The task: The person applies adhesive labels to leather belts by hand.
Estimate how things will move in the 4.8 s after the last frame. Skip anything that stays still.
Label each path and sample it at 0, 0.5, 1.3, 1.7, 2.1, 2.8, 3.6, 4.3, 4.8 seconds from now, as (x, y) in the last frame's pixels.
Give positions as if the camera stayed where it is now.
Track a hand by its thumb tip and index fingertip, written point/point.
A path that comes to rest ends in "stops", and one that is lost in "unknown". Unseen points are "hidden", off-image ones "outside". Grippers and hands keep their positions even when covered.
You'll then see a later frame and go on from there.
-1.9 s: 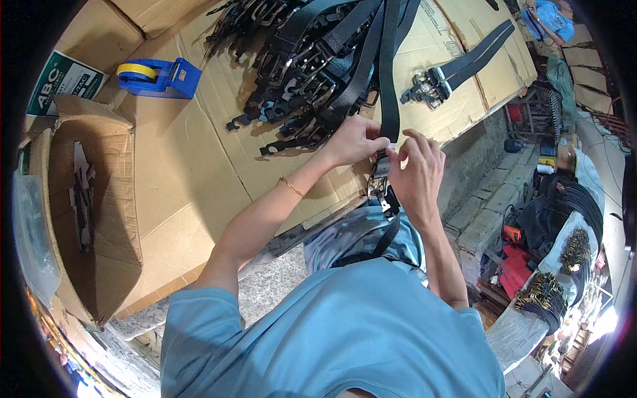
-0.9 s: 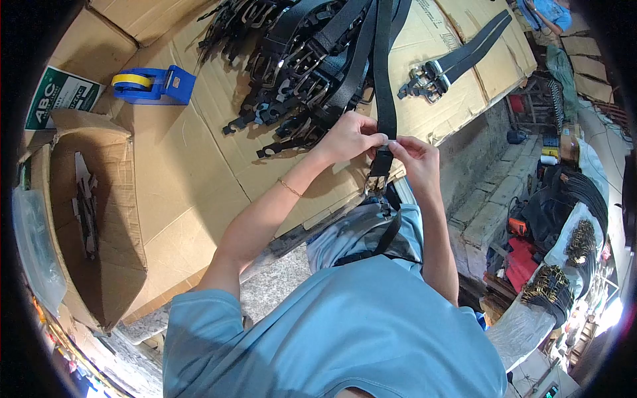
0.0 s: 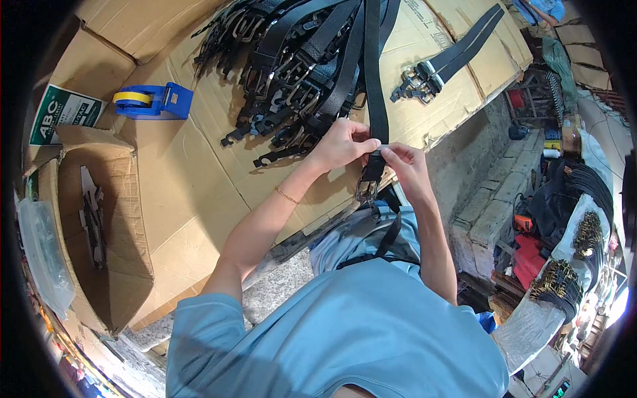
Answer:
black leather belt with metal buckle: (375, 102) (377, 101) (380, 100) (386, 89) (379, 72) (377, 65) (423, 72) (419, 71) (414, 72)
left hand: (379, 144)/(375, 151) (379, 143)/(377, 148) (379, 146)/(374, 150) (381, 147)/(384, 148) (370, 132)/(348, 123) (360, 148)/(351, 140) (398, 158)/(386, 122) (377, 123)/(362, 134) (376, 142)/(364, 150)
right hand: (386, 149)/(377, 152) (385, 147)/(377, 147) (389, 146)/(383, 147) (393, 110)/(389, 124) (360, 101)/(355, 103) (357, 102)/(355, 107) (410, 86)/(391, 92) (398, 94)/(384, 107) (385, 97)/(379, 103)

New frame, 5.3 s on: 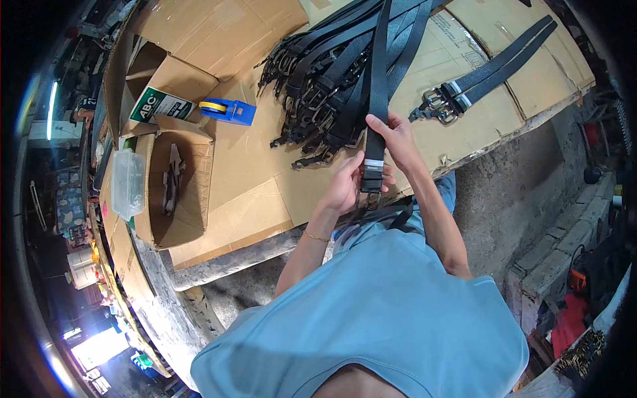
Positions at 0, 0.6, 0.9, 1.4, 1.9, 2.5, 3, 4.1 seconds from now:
black leather belt with metal buckle: (378, 99) (379, 100) (375, 99) (384, 97) (379, 100) (387, 96) (391, 96) (383, 103)
left hand: (360, 150)/(381, 155) (378, 156)/(385, 165) (374, 148)/(390, 161) (388, 157)/(392, 167) (364, 154)/(394, 167) (361, 157)/(397, 174) (367, 142)/(398, 166) (381, 173)/(391, 183)
right hand: (369, 116)/(369, 121) (367, 115)/(369, 120) (365, 114)/(365, 119) (373, 105)/(375, 114) (369, 109)/(368, 119) (377, 102)/(372, 105) (382, 96)/(378, 110) (369, 118)/(367, 124)

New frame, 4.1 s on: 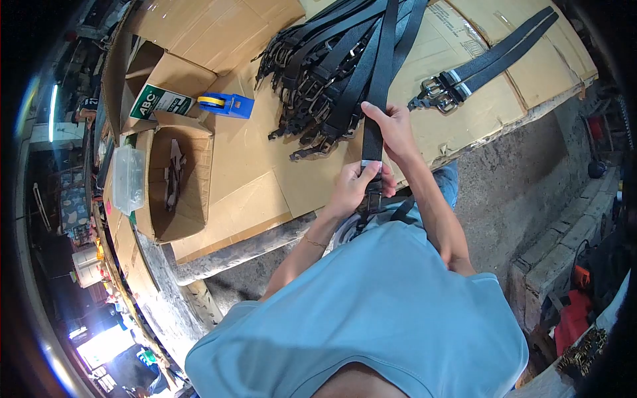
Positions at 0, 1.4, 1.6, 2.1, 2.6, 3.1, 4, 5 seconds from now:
black leather belt with metal buckle: (378, 92) (377, 87) (384, 86) (394, 90) (416, 90) (403, 90) (374, 90) (527, 69)
left hand: (377, 162)/(388, 172) (353, 143)/(384, 151) (372, 155)/(397, 156) (395, 183)/(378, 169) (382, 171)/(366, 163) (369, 162)/(375, 154) (292, 238)/(299, 243) (398, 154)/(389, 143)
right hand: (364, 106)/(363, 113) (375, 94)/(361, 100) (400, 91)/(368, 96) (392, 140)/(382, 131) (387, 141)/(382, 128) (381, 124)/(380, 126) outside unknown

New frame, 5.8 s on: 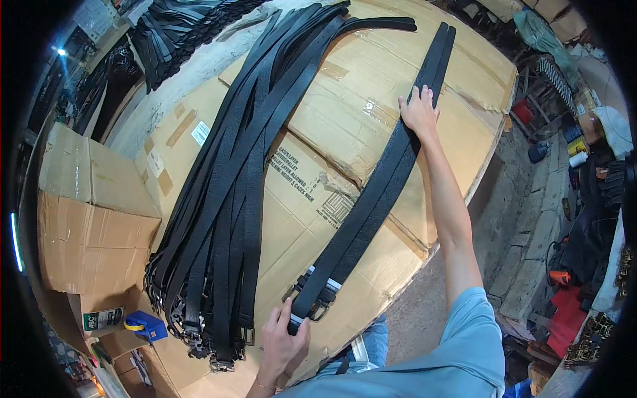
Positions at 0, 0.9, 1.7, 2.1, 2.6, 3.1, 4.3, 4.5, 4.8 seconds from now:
left hand: (306, 321)/(289, 299) (306, 314)/(290, 292) (301, 320)/(289, 300) (305, 319)/(289, 301) (280, 362)/(255, 350) outside/(229, 391) (146, 348)/(142, 346) (141, 350)/(134, 347) (142, 354)/(137, 352)
right hand: (403, 97)/(420, 86) (340, 251)/(326, 236) (335, 311)/(316, 299) (329, 367)/(318, 362) (336, 369)/(323, 361) (323, 376)/(306, 364) (320, 373)/(312, 363) stops

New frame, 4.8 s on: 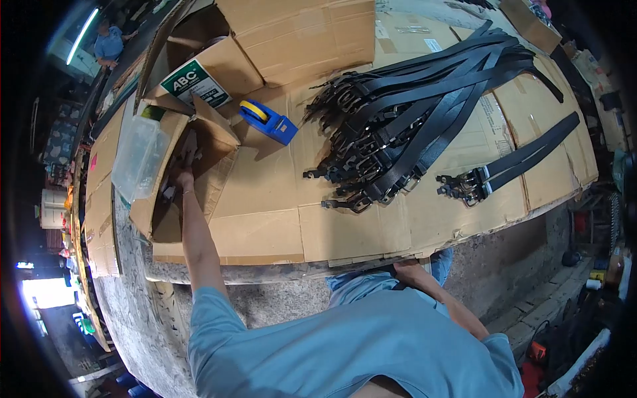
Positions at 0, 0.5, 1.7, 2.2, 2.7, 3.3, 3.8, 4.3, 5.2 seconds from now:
clear square plastic container: (138, 157) (138, 157) (138, 157) (138, 157) (138, 157) (138, 157) (138, 157) (139, 157) (136, 236)
left hand: (186, 165)/(181, 160) (189, 171)/(183, 166) (213, 256)/(198, 249) unknown
right hand: (395, 272)/(391, 261) (418, 273)/(416, 263) (607, 296)/(620, 239) unknown

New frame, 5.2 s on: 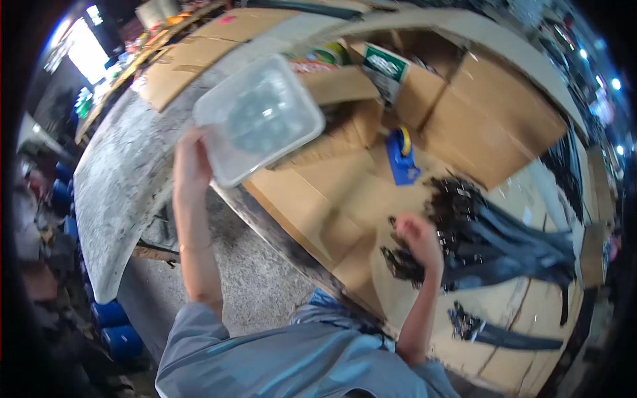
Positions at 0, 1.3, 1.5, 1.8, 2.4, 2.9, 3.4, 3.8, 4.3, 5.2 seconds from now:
clear square plastic container: (258, 119) (326, 208) (326, 208) (326, 206) (323, 201) (325, 202) (326, 188) (332, 191) (328, 193) (321, 190)
left hand: (206, 129)/(214, 126) (292, 215)/(299, 205) (292, 213)/(298, 207) (290, 214)/(298, 204) (286, 210)/(294, 199) (291, 209)/(297, 203) (282, 191)/(290, 187) (283, 185)/(290, 183) (284, 193)/(292, 189) (287, 200)/(291, 197)
right hand: (399, 229)/(399, 222) (412, 155)/(411, 159) (413, 156)/(412, 159) (413, 163)/(420, 158) (413, 176)/(418, 170) (411, 181)/(416, 176) (400, 215)/(412, 208) (391, 223)/(407, 220) (389, 221)/(403, 221) (417, 167)/(419, 167)

